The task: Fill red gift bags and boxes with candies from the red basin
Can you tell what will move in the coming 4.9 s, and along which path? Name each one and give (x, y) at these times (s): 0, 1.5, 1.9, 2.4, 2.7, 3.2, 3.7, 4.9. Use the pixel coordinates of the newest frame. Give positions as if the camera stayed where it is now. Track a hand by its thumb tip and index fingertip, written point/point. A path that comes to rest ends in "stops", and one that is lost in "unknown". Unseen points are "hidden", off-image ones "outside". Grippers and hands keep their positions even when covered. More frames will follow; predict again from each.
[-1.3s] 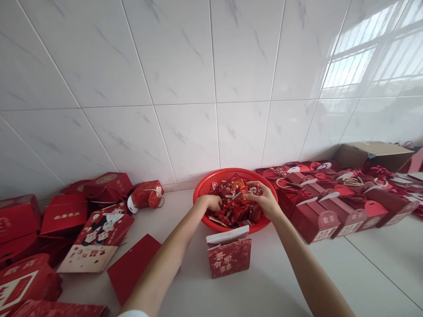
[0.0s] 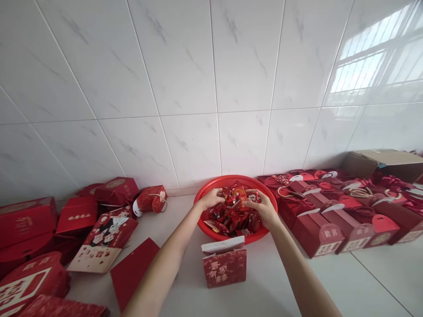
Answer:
handful of red wrapped candies: (252, 199) (252, 198) (254, 196) (265, 218) (257, 223) (246, 228) (236, 225) hidden
left hand: (224, 202)/(227, 199) (229, 196)/(229, 195) (232, 194)/(231, 192) (219, 247)/(227, 244) (223, 247)/(226, 234) (222, 260)/(229, 235) (221, 260)/(229, 235) (221, 266)/(232, 235)
right hand: (242, 201)/(245, 192) (241, 201)/(245, 192) (246, 198)/(249, 187) (252, 231)/(249, 210) (246, 231)/(240, 216) (237, 237)/(229, 223) (225, 232)/(226, 218) (224, 241)/(219, 239)

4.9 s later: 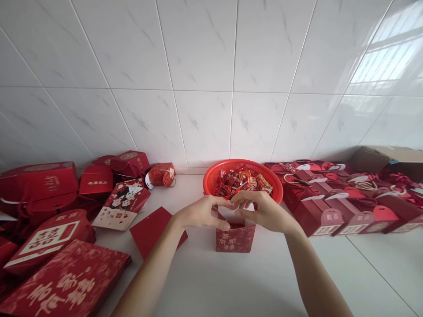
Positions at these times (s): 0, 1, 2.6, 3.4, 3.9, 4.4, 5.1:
red floral gift bag with gold characters: (235, 234) (239, 216) (243, 216) hidden hidden outside hidden
left hand: (231, 232)/(240, 208) (225, 192)/(222, 173) (230, 192)/(230, 188) (238, 202)/(234, 213) (238, 202)/(234, 215) (238, 202)/(234, 214) (240, 204)/(239, 215)
right hand: (235, 211)/(231, 209) (245, 196)/(242, 193) (254, 188)/(251, 194) unknown

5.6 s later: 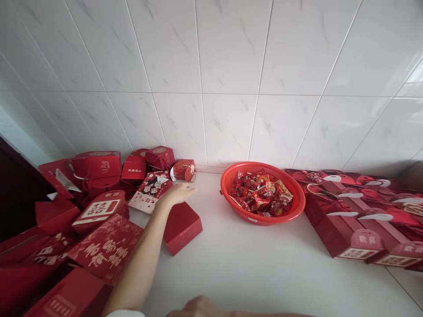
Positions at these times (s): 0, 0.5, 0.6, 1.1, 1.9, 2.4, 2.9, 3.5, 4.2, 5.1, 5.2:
plain red gift box with oval window: (181, 226) (186, 234) (187, 236) (199, 270) (235, 232) (232, 239) stops

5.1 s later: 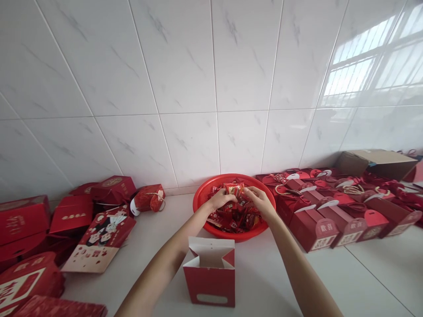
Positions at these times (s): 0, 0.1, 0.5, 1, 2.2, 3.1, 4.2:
handful of red wrapped candies: (235, 191) (234, 191) (235, 193) (241, 193) (246, 193) stops
left hand: (238, 199)/(236, 201) (238, 196)/(237, 200) (246, 195)/(248, 196) (238, 188)/(243, 194) (229, 203)/(227, 201) (231, 205)/(231, 203) (231, 210)/(236, 202)
right hand: (243, 189)/(242, 191) (240, 195)/(240, 193) (239, 198)/(241, 197) (244, 194)/(248, 191) stops

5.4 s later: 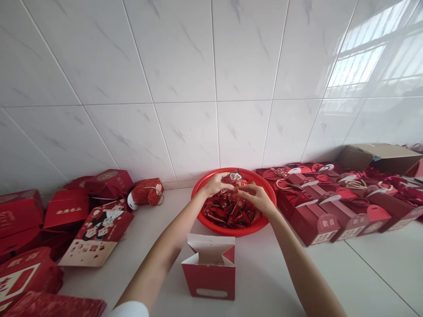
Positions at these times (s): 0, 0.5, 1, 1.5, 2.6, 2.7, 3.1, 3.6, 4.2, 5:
left hand: (236, 188)/(239, 177) (235, 190)/(239, 181) (239, 198)/(241, 194) (242, 185)/(234, 194) (226, 204)/(224, 201) (226, 204)/(226, 202) (230, 197)/(227, 198) (229, 181)/(222, 183) (229, 207)/(230, 203) unknown
right hand: (238, 191)/(237, 191) (243, 189)/(243, 188) (247, 185)/(249, 184) (242, 191)/(244, 187) (249, 185)/(250, 183) (249, 185)/(251, 183) (252, 184)/(253, 182) stops

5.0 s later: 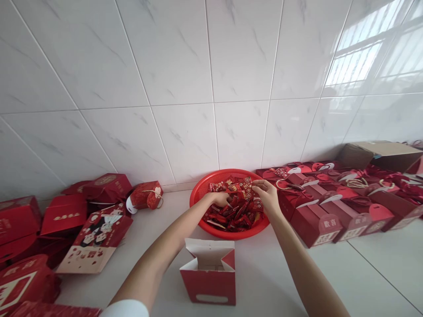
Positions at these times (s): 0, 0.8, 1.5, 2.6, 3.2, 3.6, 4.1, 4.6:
handful of red wrapped candies: (248, 186) (249, 186) (247, 187) (244, 189) (244, 186) (245, 184) (254, 188) (258, 188)
right hand: (252, 185)/(253, 184) (252, 186)/(253, 184) (252, 184)/(255, 184) (250, 187)/(252, 185) (248, 185)/(250, 183) (249, 185)/(255, 184) (258, 180)/(263, 185) (259, 180)/(265, 185)

